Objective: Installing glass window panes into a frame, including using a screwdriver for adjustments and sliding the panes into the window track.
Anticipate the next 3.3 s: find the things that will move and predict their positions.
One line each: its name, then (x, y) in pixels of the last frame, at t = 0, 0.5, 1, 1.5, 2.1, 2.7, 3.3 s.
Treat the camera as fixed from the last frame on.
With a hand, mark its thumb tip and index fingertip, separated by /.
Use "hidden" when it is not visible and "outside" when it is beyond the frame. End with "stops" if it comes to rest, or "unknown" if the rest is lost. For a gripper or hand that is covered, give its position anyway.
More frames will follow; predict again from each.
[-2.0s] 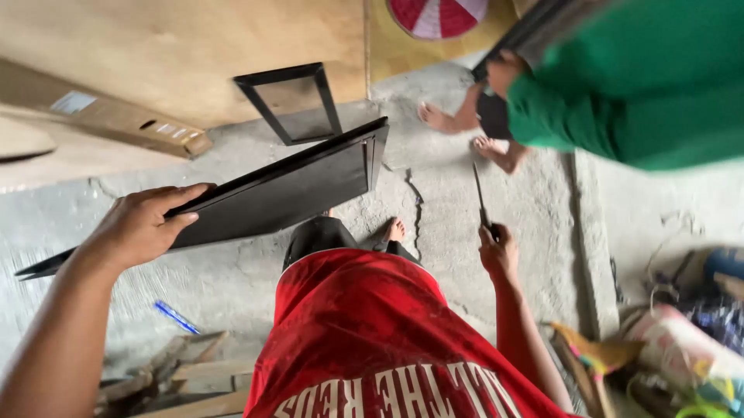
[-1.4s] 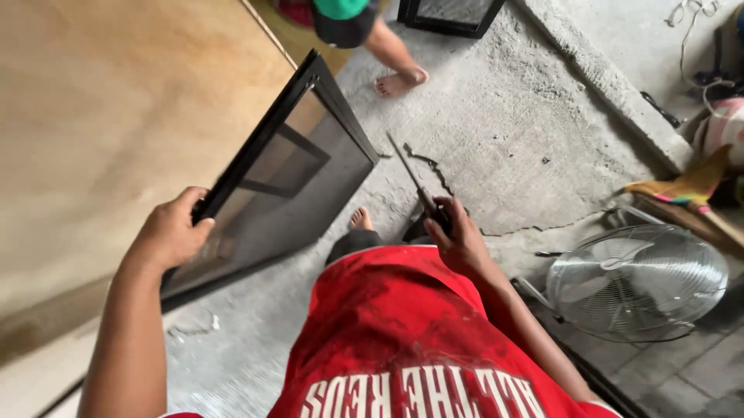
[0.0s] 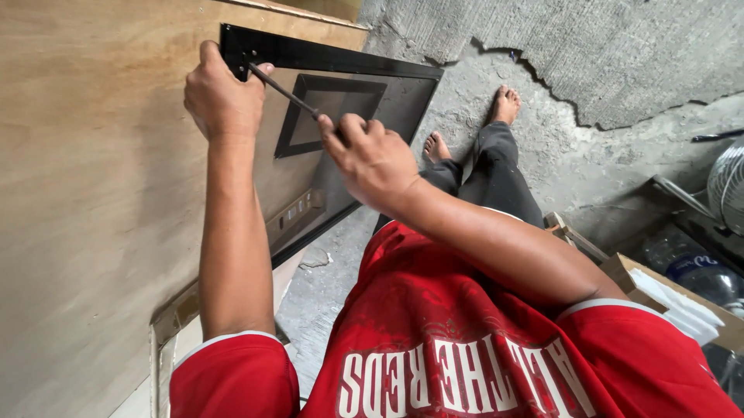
large black-framed mesh window panel: (325, 157) (322, 148) (327, 152) (316, 156) (307, 155) (322, 158) (329, 152)
long screwdriver with dark handle: (312, 113) (371, 107) (317, 116) (309, 110) (345, 121) (329, 120) hidden
left hand: (269, 66)/(222, 62) (259, 66)/(215, 62) (266, 69)/(228, 65) (266, 66)/(222, 61) (269, 64)/(227, 59) (274, 67)/(238, 63) (262, 43)/(234, 34)
right hand: (347, 153)/(322, 118) (392, 145)/(383, 104) (341, 148)/(329, 115) (328, 132)/(315, 98) (366, 155)/(360, 115) (356, 149)/(343, 117) (357, 102)/(340, 84)

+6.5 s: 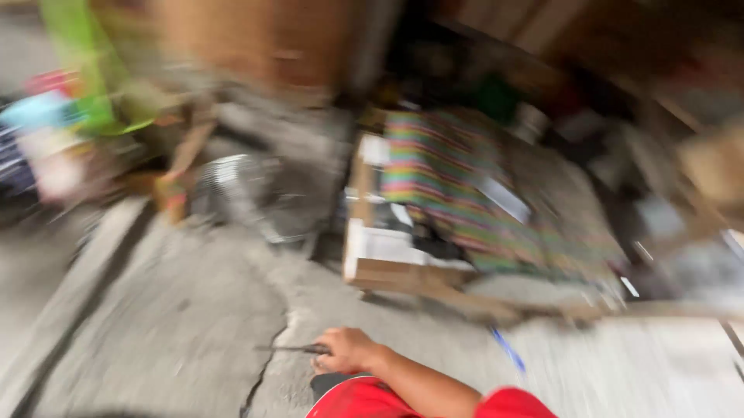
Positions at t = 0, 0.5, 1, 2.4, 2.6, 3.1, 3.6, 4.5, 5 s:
long screwdriver with dark handle: (302, 348) (372, 304) (343, 326) outside outside outside outside outside outside
right hand: (318, 361)/(315, 352) (382, 327)/(380, 311) (363, 340)/(357, 325) (177, 417)/outside outside outside outside outside unknown

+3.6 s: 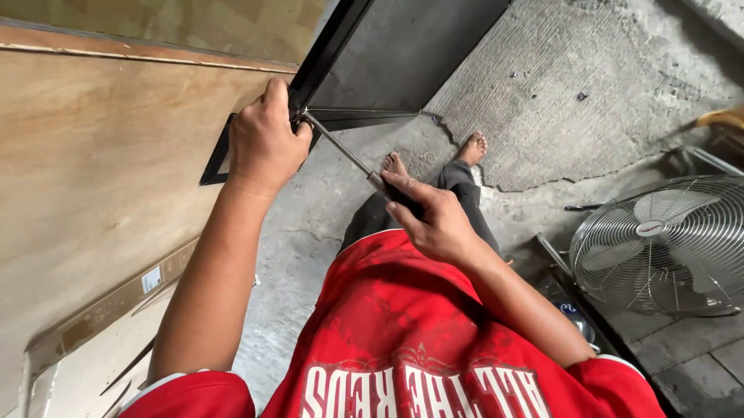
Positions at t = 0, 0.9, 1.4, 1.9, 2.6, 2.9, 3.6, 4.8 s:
large black-framed mesh window panel: (389, 52) (470, 7) outside (356, 34) (383, 64) (380, 72) (377, 82) (395, 76)
long screwdriver with dark handle: (372, 176) (387, 150) (379, 139) (371, 127) (383, 162) (378, 166) (354, 158) (361, 170)
left hand: (299, 125)/(285, 105) (315, 106)/(320, 87) (330, 62)/(335, 56) (332, 63)/(336, 51) (311, 122)/(288, 108) (303, 122)/(293, 108) (290, 119)/(280, 98) (293, 124)/(293, 102)
right hand: (389, 204)/(381, 169) (399, 166)/(388, 144) unknown

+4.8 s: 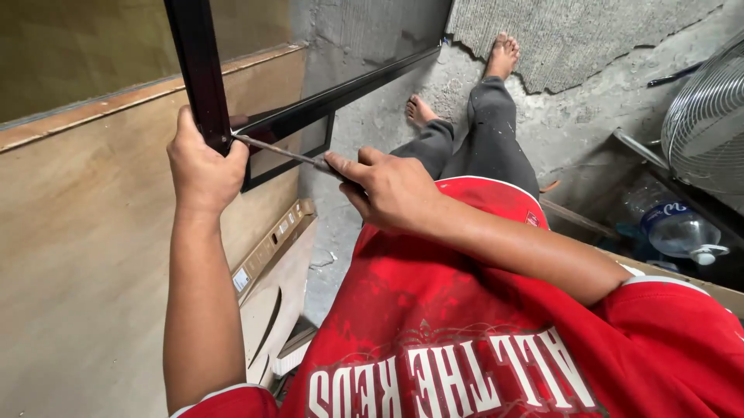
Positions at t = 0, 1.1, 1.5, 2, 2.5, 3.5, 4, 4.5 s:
large black-framed mesh window panel: (316, 44) (303, 60) (302, 66) (305, 81) outside outside (270, 146) outside
long screwdriver with dark handle: (314, 163) (307, 177) (302, 181) (300, 180) (372, 168) hidden hidden hidden
left hand: (232, 140)/(218, 121) (236, 159)/(215, 142) (233, 160)/(217, 145) (239, 167)/(223, 148) (243, 154)/(222, 146) (310, 208)/(324, 204) (215, 261)/(214, 245) outside
right hand: (347, 185)/(327, 153) (332, 193)/(325, 172) (326, 198)/(317, 178) (314, 191)/(310, 182) (384, 187)/(395, 172) outside unknown

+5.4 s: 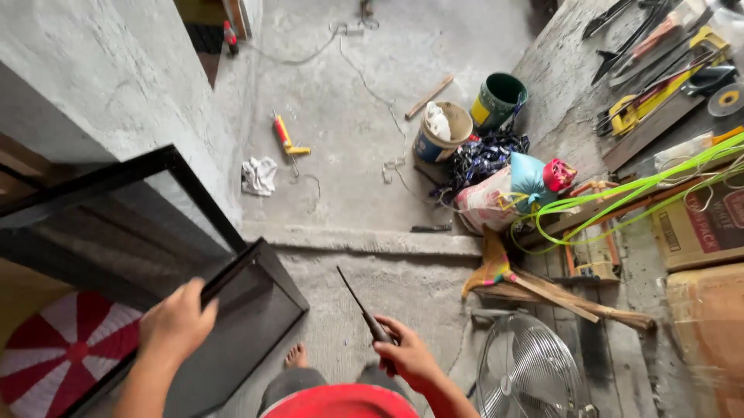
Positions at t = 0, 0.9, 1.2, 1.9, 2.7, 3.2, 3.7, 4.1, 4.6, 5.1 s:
large black-framed mesh window panel: (215, 354) (262, 288) (277, 269) (192, 313) (201, 312) (209, 303) (201, 307) (209, 306) (203, 312) (199, 309)
long screwdriver with dark handle: (367, 316) hidden hidden (248, 283) (251, 286) (247, 269) (259, 295) (246, 281) (237, 273) (254, 280)

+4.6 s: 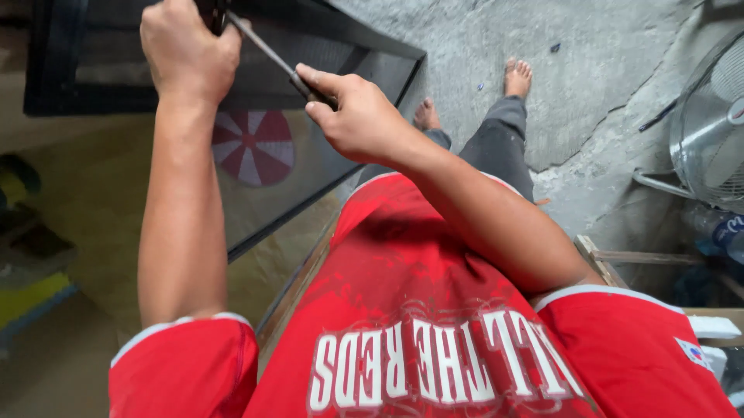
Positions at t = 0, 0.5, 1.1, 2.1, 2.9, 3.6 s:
long screwdriver with dark handle: (291, 75) (318, 77) (312, 83) (297, 76) (301, 85) (311, 93)
left hand: (237, 17)/(212, 25) (242, 23)/(205, 24) (234, 25)/(213, 15) (222, 17)/(188, 6) (232, 22)/(196, 18) (231, 32)/(200, 15)
right hand: (313, 104)/(298, 69) (347, 116)/(334, 72) (347, 120)/(323, 84) (323, 112)/(309, 70) (321, 117)/(311, 78) (334, 123)/(320, 91)

